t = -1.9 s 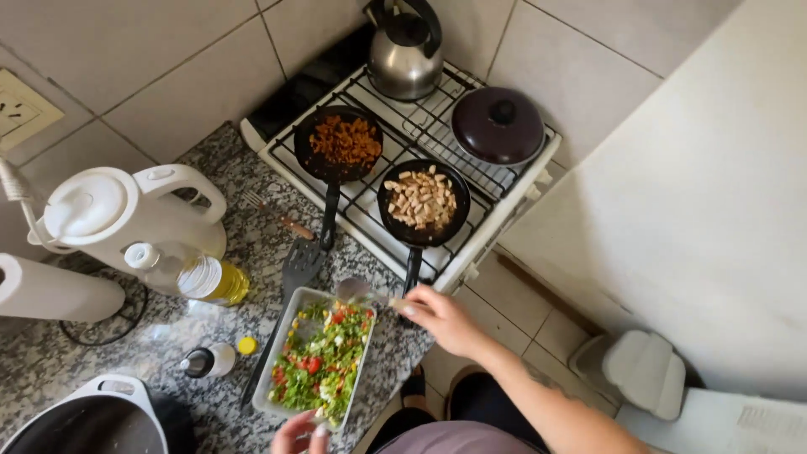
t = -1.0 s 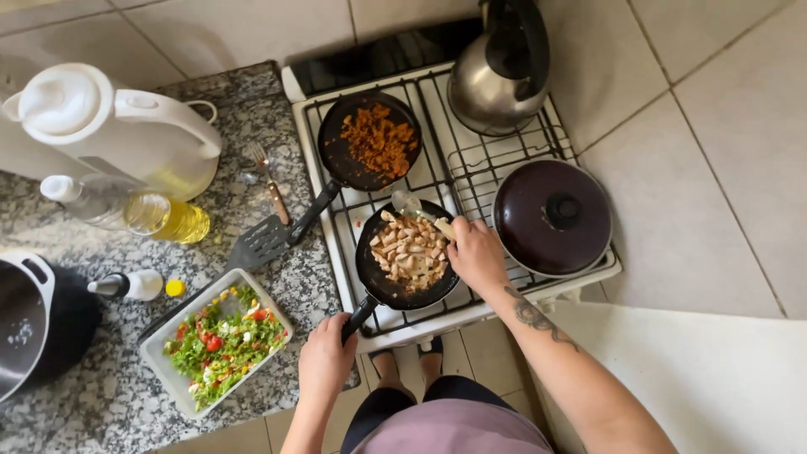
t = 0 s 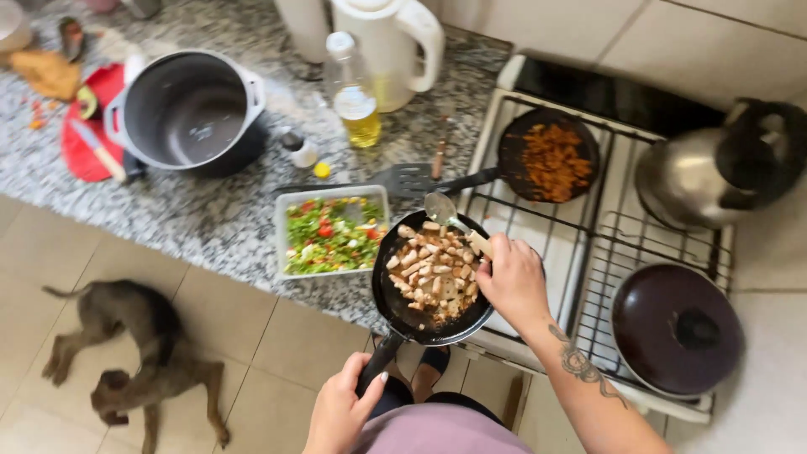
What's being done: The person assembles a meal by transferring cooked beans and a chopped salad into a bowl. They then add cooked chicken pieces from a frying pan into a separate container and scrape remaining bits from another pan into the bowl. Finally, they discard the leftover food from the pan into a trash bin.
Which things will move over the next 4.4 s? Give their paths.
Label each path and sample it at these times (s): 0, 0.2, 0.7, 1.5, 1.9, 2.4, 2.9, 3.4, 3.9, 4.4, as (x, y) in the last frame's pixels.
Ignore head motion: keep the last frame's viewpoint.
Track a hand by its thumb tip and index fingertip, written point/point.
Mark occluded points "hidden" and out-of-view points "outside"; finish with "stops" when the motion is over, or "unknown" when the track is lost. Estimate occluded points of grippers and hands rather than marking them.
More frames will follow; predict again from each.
black frying pan with browned residue: (432, 277) (359, 290) (223, 288) (273, 276) (256, 268) (252, 268) (270, 273) (274, 275) (266, 273) (263, 269)
metal spoon with cream handle: (459, 226) (418, 213) (397, 188) (279, 193) (411, 171) (414, 192) (298, 222) (292, 227) (300, 215) (414, 198)
cooked chicken pieces: (432, 267) (355, 281) (218, 278) (267, 266) (252, 258) (248, 261) (263, 267) (264, 271) (259, 265) (259, 259)
left hand: (381, 380)/(374, 373) (337, 402)/(333, 402) (222, 400)/(222, 400) (253, 380)/(252, 377) (243, 379)/(247, 374) (242, 382)/(245, 377) (255, 385)/(254, 375) (254, 388)/(255, 377) (254, 385)/(252, 377) (249, 380)/(251, 374)
right hand: (488, 266)/(494, 255) (422, 256)/(429, 253) (392, 224)/(404, 226) (310, 229)/(309, 223) (401, 222)/(408, 215) (405, 226)/(416, 232) (322, 247)/(323, 235) (317, 252)/(322, 249) (316, 250)/(318, 254) (398, 240)/(411, 235)

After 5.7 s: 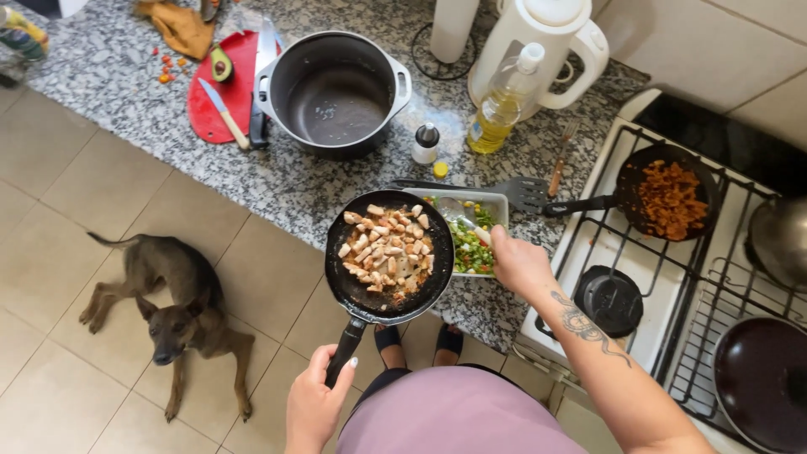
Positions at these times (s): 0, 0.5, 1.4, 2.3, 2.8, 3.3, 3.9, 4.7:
black frying pan with browned residue: (390, 256) (390, 256) (401, 255) (398, 259) (404, 258) stops
metal spoon with cream handle: (470, 226) (475, 218) (574, 211) (534, 205) (538, 206) (535, 200) (524, 202) (497, 206)
cooked chicken pieces: (387, 247) (388, 249) (401, 246) (398, 250) (402, 249) stops
right hand: (502, 259)/(500, 245) (497, 265)/(499, 249) (532, 247)/(559, 238) (508, 245)/(531, 240) (515, 245)/(534, 240) (508, 237)/(533, 236) (500, 241)/(523, 237) (483, 253)/(501, 244)

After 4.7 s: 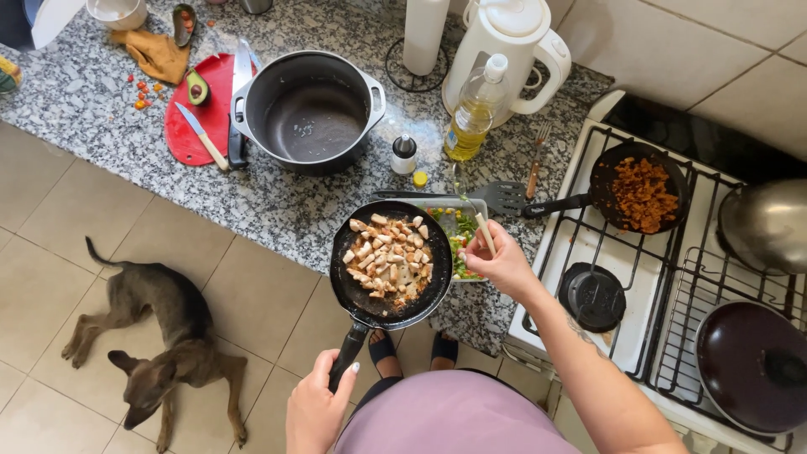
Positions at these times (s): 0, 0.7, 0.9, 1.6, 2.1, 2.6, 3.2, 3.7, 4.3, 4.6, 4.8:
black frying pan with browned residue: (391, 264) (383, 256) (388, 257) (398, 258) (405, 256) (405, 256) (402, 258) (398, 252) (406, 231) (401, 222) (411, 224)
metal spoon with cream handle: (474, 211) (521, 211) (513, 214) (432, 232) (425, 240) (418, 244) (526, 189) (504, 213) (416, 212) (433, 223) (428, 194)
cooked chicken pieces: (388, 255) (380, 248) (387, 251) (398, 254) (401, 254) (402, 253) (402, 251) (400, 244) (407, 227) (403, 223) (418, 228)
left hand: (353, 369)/(345, 365) (349, 358)/(342, 360) (353, 359)/(345, 359) (360, 363)/(354, 360) (364, 362)/(357, 359) (365, 361)/(359, 359) (361, 362)/(356, 361) (359, 349)/(351, 352) (363, 319)/(350, 317) (359, 314)/(346, 312) (365, 311)/(351, 305)
right hand: (464, 257)/(481, 247) (505, 247)/(520, 245) (499, 250)/(515, 246) (452, 260)/(454, 258) (438, 268)/(450, 263) (442, 265)/(448, 261) (499, 230)/(510, 226) (517, 230)/(512, 232) (451, 214)/(431, 212) (468, 226)/(451, 220) (462, 204)/(444, 194)

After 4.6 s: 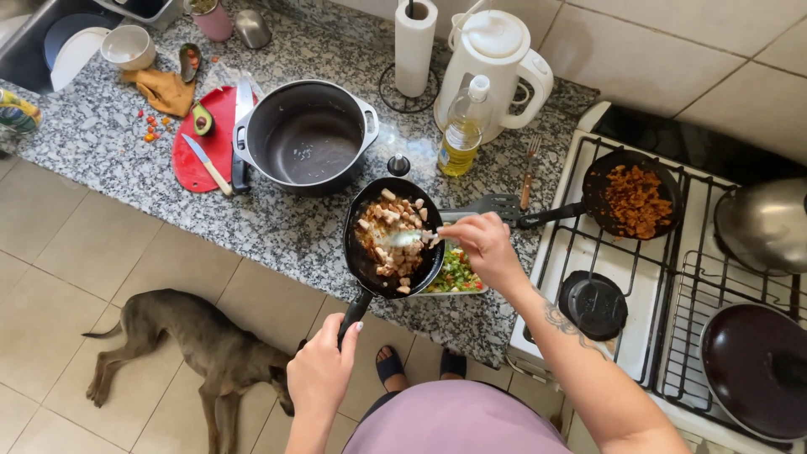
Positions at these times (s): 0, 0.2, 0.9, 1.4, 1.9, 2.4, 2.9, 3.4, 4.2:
black frying pan with browned residue: (393, 237) (404, 238) (417, 235) (427, 231) (430, 227) (439, 230) (434, 228) (484, 225) (608, 283)
metal spoon with cream handle: (425, 236) (418, 208) (473, 201) (481, 217) (475, 230) (456, 246) (467, 232) (626, 247) (658, 311)
cooked chicken pieces: (393, 237) (406, 242) (432, 259) (441, 257) stops
left hand: (356, 328)/(343, 328) (362, 325)/(348, 320) (358, 314)/(344, 310) (354, 303)/(343, 291) (353, 300)/(344, 286) (361, 300)/(350, 286) (356, 302)/(345, 287) (420, 305)/(416, 305) (551, 336)/(541, 336)
right hand: (459, 237)/(442, 233) (452, 216)/(433, 208) (498, 211)/(485, 200) (512, 230)/(500, 219) (512, 239)/(494, 230) (482, 247)/(466, 246) (500, 243)/(480, 235) (644, 274)/(641, 260) (670, 341)/(665, 330)

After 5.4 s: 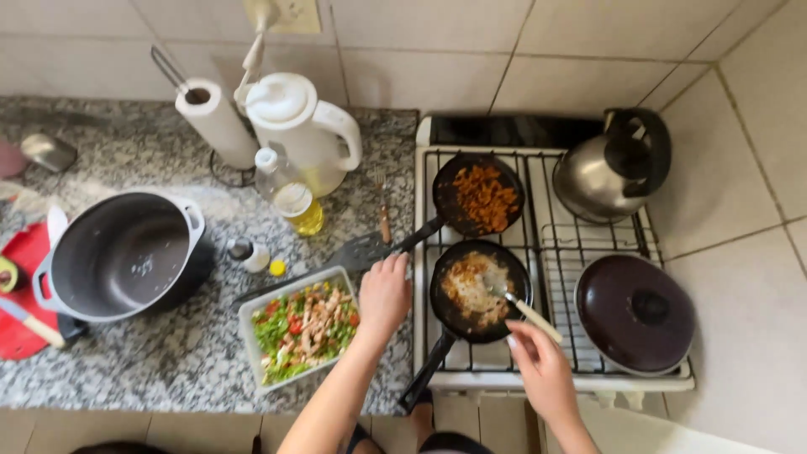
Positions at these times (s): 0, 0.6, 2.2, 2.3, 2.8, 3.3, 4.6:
metal spoon with cream handle: (520, 306) (519, 305) hidden outside outside outside outside
black frying pan with shiny worn interior: (478, 194) (464, 184) outside outside outside outside outside
orange-brown cooked mince: (484, 197) (472, 183) outside outside outside outside outside
left hand: (408, 281)/(404, 255) (423, 262)/(418, 257) outside outside outside outside outside
right hand: (514, 341)/(508, 326) (548, 340)/(544, 329) (134, 191)/(131, 177) outside outside outside outside

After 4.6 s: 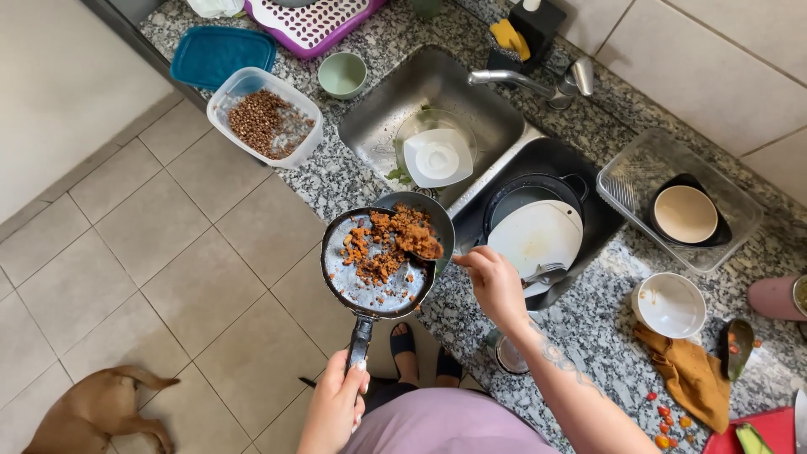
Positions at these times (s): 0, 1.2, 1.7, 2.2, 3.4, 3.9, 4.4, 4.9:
metal spoon with cream handle: (435, 256) (436, 234) (424, 235) (413, 290) (409, 242) (424, 257) (440, 242) (443, 241)
black frying pan with shiny worn interior: (380, 262) (385, 266) (390, 266) (388, 261) (396, 263) (389, 262) (385, 268) (382, 268)
orange-brown cooked mince: (393, 240) (395, 245) (400, 242) (402, 240) (411, 236) (412, 233) (411, 229) (419, 224)
right hand: (472, 265)/(457, 262) (474, 252)/(457, 241) (462, 252)/(442, 238) (442, 291)/(426, 287) (438, 259)/(425, 243) (464, 272)/(450, 259) (478, 258)/(463, 245) (479, 253)/(464, 240)

